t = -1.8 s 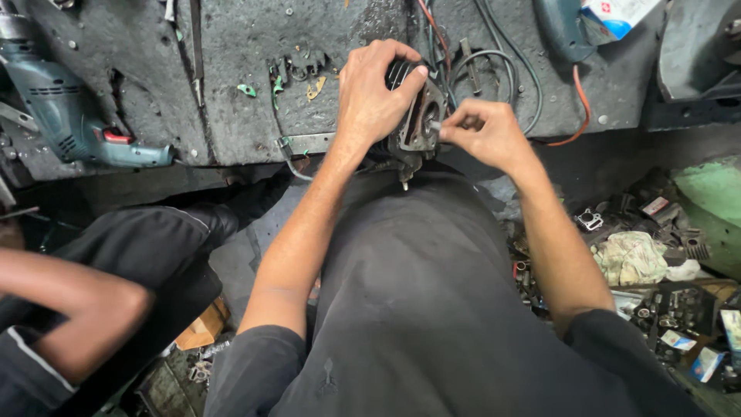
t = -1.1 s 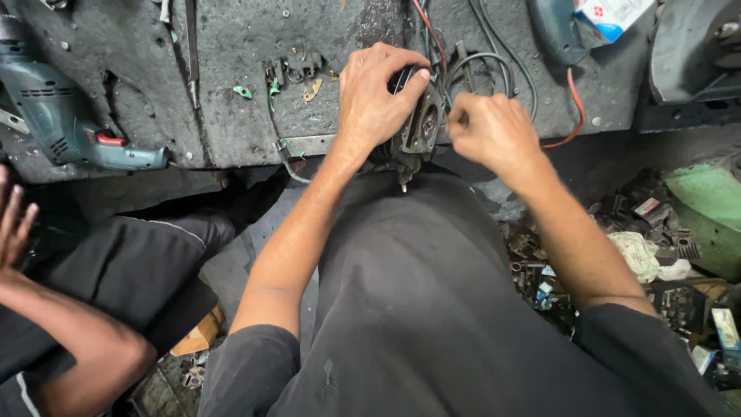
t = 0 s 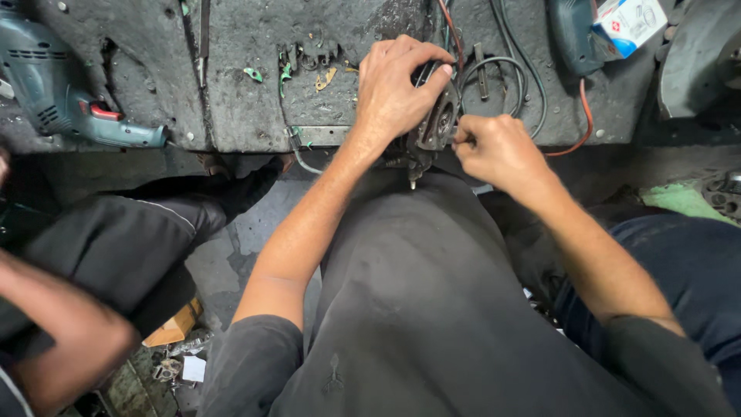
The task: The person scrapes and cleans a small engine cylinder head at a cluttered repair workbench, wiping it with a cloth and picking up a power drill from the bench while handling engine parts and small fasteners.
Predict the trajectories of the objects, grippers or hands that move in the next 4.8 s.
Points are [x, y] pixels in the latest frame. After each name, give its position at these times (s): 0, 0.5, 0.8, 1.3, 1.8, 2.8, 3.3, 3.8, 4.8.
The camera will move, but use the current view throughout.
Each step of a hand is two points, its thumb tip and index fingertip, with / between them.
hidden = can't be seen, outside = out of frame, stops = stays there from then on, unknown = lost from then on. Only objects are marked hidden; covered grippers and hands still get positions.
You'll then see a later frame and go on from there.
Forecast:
small metal engine cylinder head: [427, 116] [372, 106] [381, 100] [662, 217] stops
small whitish scraping piece: [454, 134] [439, 124] [429, 117] hidden hidden hidden hidden hidden hidden
left hand: [446, 71]/[446, 61] [359, 62]/[361, 32] [396, 72]/[379, 25] outside unknown
right hand: [462, 146]/[463, 140] [443, 130]/[449, 127] [436, 122]/[439, 122] [453, 122]/[452, 108] [494, 141]/[486, 140] [494, 131]/[489, 129] [496, 135]/[489, 135] [492, 141]/[487, 139] [422, 152]/[418, 142]

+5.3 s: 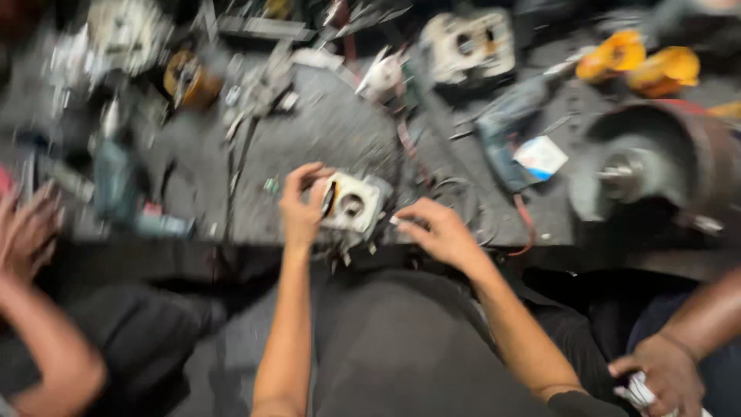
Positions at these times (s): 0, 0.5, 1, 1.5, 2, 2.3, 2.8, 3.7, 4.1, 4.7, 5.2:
small metal engine cylinder head: [352, 208] [332, 207] [332, 203] [370, 210] [377, 211] stops
small whitish scraping piece: [395, 220] [378, 215] [362, 211] [404, 218] [407, 217] [402, 204] [408, 215] hidden hidden hidden hidden
left hand: [321, 182]/[317, 168] [321, 194]/[316, 178] [333, 205]/[328, 164] [372, 216]/[386, 180] [378, 192]/[369, 165] [383, 193]/[380, 171] [385, 191]/[388, 176] [397, 192]/[399, 166] [399, 194]/[403, 171] [400, 197]/[395, 157] [404, 198]/[401, 160]
right hand: [402, 228]/[398, 217] [374, 215]/[373, 208] [371, 221]/[370, 212] [410, 219]/[410, 212] [418, 221]/[414, 213] [414, 206]/[413, 200] [418, 219]/[414, 213] [430, 196]/[426, 189] [432, 222]/[429, 216] [429, 228]/[429, 221] [436, 223]/[432, 216]

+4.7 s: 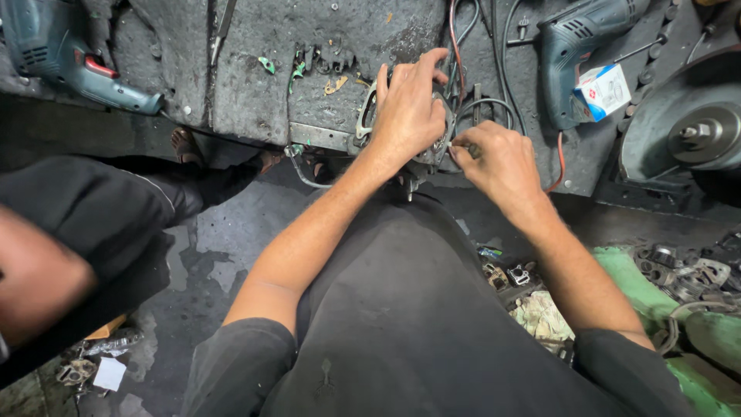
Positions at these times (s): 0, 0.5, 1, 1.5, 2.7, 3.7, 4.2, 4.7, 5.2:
left hand: [433, 107]/[442, 51] [437, 109]/[449, 56] [444, 114]/[461, 63] [440, 110]/[459, 64] [434, 106]/[454, 69] [432, 113]/[458, 94] stops
right hand: [458, 152]/[460, 145] [466, 148]/[464, 139] [467, 140]/[467, 131] [461, 153]/[465, 145] [455, 149]/[454, 139] [459, 143]/[463, 140] [454, 162]/[454, 153] [457, 151]/[460, 143] [448, 160]/[451, 151]

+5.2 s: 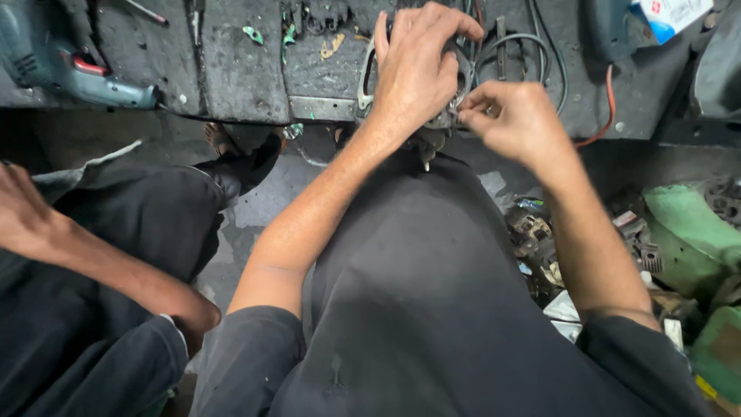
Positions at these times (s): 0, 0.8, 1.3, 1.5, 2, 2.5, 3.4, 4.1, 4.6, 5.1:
small metal engine cylinder head: [426, 87] [424, 81] [426, 81] [427, 81] [434, 87] [433, 88] [433, 89] [435, 91] [450, 89] [449, 96]
small whitish scraping piece: [457, 111] hidden hidden hidden hidden [469, 96] [468, 92] hidden hidden [473, 89]
left hand: [442, 62]/[472, 34] [462, 62]/outside [469, 70]/outside [470, 66]/outside [459, 60]/outside [456, 59]/[476, 1] [454, 57]/[476, 6] [476, 66]/[504, 18] [490, 67]/[522, 26] [459, 58]/[486, 21]
right hand: [465, 116]/[468, 104] [487, 96]/[486, 88] [493, 108]/[495, 93] [490, 90]/[489, 80] [493, 89]/[491, 81] [483, 100]/[481, 90] [479, 97]/[481, 88] [484, 103]/[487, 97] [489, 101]/[493, 90] [486, 94]/[488, 87]

